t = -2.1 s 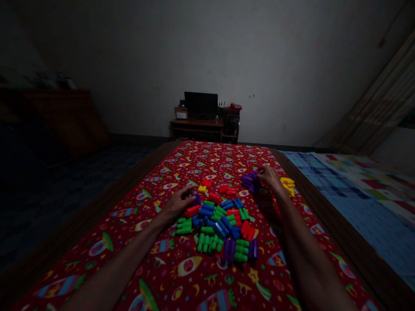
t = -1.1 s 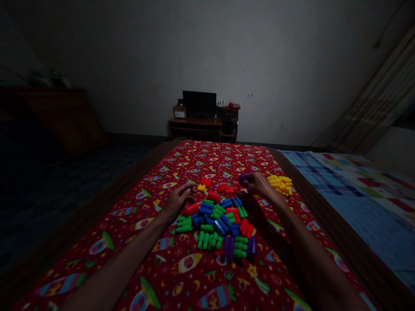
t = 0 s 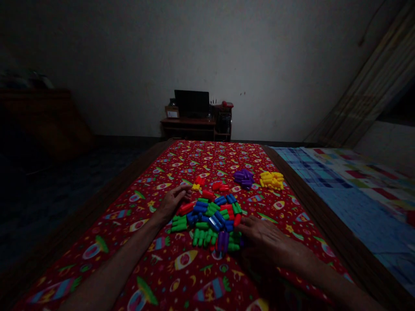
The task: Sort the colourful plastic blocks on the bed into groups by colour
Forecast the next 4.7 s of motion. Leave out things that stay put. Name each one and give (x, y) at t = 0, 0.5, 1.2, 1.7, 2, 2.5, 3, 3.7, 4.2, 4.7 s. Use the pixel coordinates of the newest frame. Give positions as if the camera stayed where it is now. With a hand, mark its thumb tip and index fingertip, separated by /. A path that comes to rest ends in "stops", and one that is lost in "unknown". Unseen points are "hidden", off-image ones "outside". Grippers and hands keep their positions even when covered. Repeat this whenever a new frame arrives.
purple block: (247, 235) (247, 227) (245, 186) hidden hidden hidden hidden hidden hidden hidden
purple block: (222, 242) (222, 242) (222, 242) (239, 197) (246, 178) (250, 178) hidden hidden hidden hidden
green block: (234, 242) (234, 242) (234, 242) (234, 242) (234, 242) (234, 242) (234, 242) (234, 242) (234, 242) (242, 254)
left hand: (189, 193)/(191, 189) (189, 193)/(192, 189) (189, 193)/(192, 190) (189, 192)/(192, 189) (189, 193)/(192, 190) (189, 193)/(192, 190) (189, 193)/(193, 190) (189, 193)/(192, 190) (188, 191)/(191, 187) (211, 178)/(215, 180)
right hand: (249, 253)/(236, 235) (253, 231)/(242, 224) (245, 183)/(241, 180) (223, 253)/(215, 251) (248, 176)/(244, 172) (253, 174)/(257, 179) (264, 175)/(261, 178) (256, 182)/(251, 179) (249, 194)/(245, 193) (224, 211)/(224, 193)

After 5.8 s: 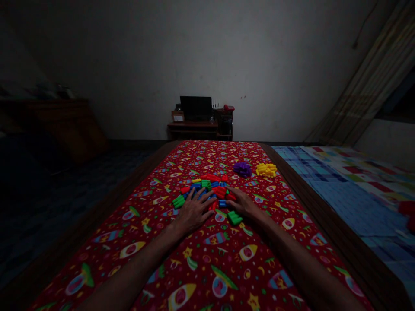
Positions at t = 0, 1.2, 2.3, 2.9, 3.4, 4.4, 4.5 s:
red block: (230, 197) (276, 186) (276, 186) hidden hidden hidden hidden
red block: (215, 205) (212, 201) (233, 181) (277, 187) (276, 188) hidden hidden
red block: (220, 192) (220, 192) (220, 192) (220, 192) (222, 192) (275, 189) (276, 189)
blue block: (218, 203) (218, 203) (218, 203) (210, 211) (202, 219) (192, 215) (192, 215)
left hand: (214, 212)/(218, 200) (208, 196)/(211, 197) (212, 203)/(210, 207) (224, 244)/(237, 239) (232, 236)/(242, 230) (190, 189)/(194, 183) (185, 187)/(188, 182)
right hand: (228, 200)/(224, 187) (217, 205)/(213, 202) (236, 184)/(234, 185) (277, 187)/(279, 187) (229, 188)/(226, 186) (273, 186)/(272, 185) (274, 186)/(272, 185)

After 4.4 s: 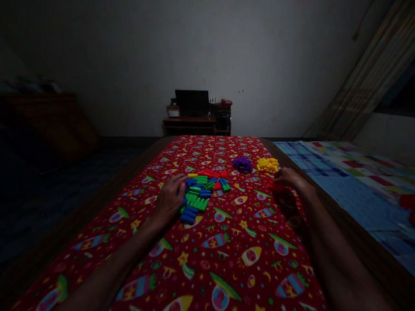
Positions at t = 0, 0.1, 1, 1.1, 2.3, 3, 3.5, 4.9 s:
red block: (215, 176) (215, 176) (239, 167) (254, 166) (277, 185) hidden hidden hidden
red block: (217, 186) (217, 186) (217, 186) (217, 186) (216, 186) (279, 178) (277, 184) hidden
left hand: (185, 186)/(190, 180) (181, 185)/(183, 179) (191, 183)/(196, 181) (183, 182)/(188, 178) (169, 187)/(176, 183) (171, 188)/(177, 185) stops
right hand: (276, 182)/(274, 181) (276, 181)/(275, 181) (242, 170)/(242, 175) (255, 167)/(254, 171) (217, 187)/(218, 186) (274, 171)/(276, 175) (229, 171)/(226, 169) (258, 171)/(256, 174)

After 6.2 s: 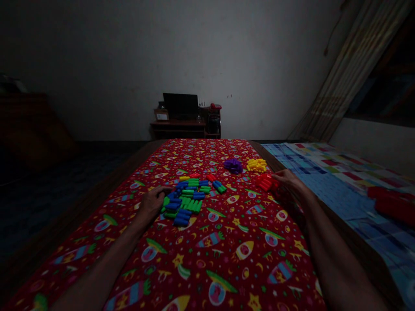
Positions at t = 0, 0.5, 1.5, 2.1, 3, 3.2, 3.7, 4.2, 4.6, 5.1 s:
red block: (211, 178) (211, 178) (274, 184) hidden hidden hidden hidden hidden hidden hidden
red block: (195, 176) (195, 176) (195, 176) (195, 176) (263, 176) (275, 189) (276, 190) (276, 189) hidden hidden
left hand: (164, 194)/(172, 192) (164, 193)/(172, 191) (163, 194)/(173, 191) (163, 194)/(172, 191) (164, 194)/(173, 191) (164, 194)/(173, 192) (164, 194)/(173, 192) (164, 194)/(173, 193) (164, 194)/(174, 192) (162, 186)/(168, 179)
right hand: (272, 176)/(273, 183) (249, 164)/(244, 165) (274, 188)/(274, 177) (237, 175)/(232, 174) (263, 176)/(267, 184) (275, 189)/(281, 195) (281, 191)/(280, 185) (283, 192)/(275, 184) (241, 186)/(238, 185) (200, 192)/(198, 178)

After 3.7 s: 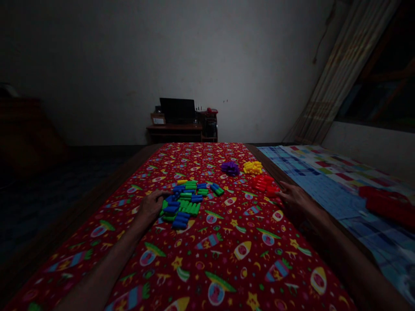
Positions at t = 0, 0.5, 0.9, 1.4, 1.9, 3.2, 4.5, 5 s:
yellow block: (182, 182) (182, 182) (182, 182) (182, 182) (182, 182) (185, 176) (260, 164) (265, 168)
green block: hidden hidden hidden hidden hidden (216, 189) (231, 188) (231, 188)
left hand: (163, 198)/(171, 196) (163, 198)/(171, 196) (162, 198)/(172, 196) (161, 190)/(167, 183) (188, 197)/(186, 196) (188, 178)/(187, 176) (170, 179)/(173, 178) (157, 189)/(162, 191)
right hand: (277, 192)/(276, 186) (278, 193)/(271, 185) (238, 188)/(235, 187) (198, 194)/(196, 181) (194, 205)/(188, 193) (217, 186)/(216, 191) (262, 157)/(261, 161) (219, 190)/(220, 198)

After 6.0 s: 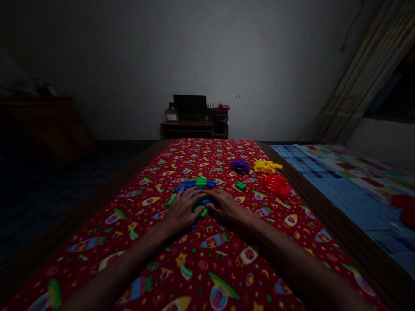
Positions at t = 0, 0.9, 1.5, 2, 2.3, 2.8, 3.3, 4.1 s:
green block: (204, 211) (243, 180) (244, 183) hidden hidden hidden hidden hidden
green block: hidden (201, 211) (209, 200) (241, 182) (242, 184) hidden hidden hidden
green block: hidden hidden hidden (201, 207) (202, 203) (238, 187) (238, 190) hidden
green block: (202, 181) (202, 181) (202, 181) (202, 181) (202, 181) (202, 181) (203, 182) (230, 180)
left hand: (204, 208)/(208, 196) (200, 196)/(201, 192) (209, 203)/(210, 189) (202, 209)/(205, 195) (204, 199)/(205, 186) (198, 194)/(203, 192) (202, 181)/(206, 176) (217, 180)/(218, 171)
right hand: (207, 205)/(203, 195) (242, 183)/(241, 182) (214, 201)/(209, 198) (242, 184)/(243, 177) (212, 201)/(207, 194) (240, 189)/(241, 188) (236, 181)/(238, 181) (233, 180)/(231, 182)

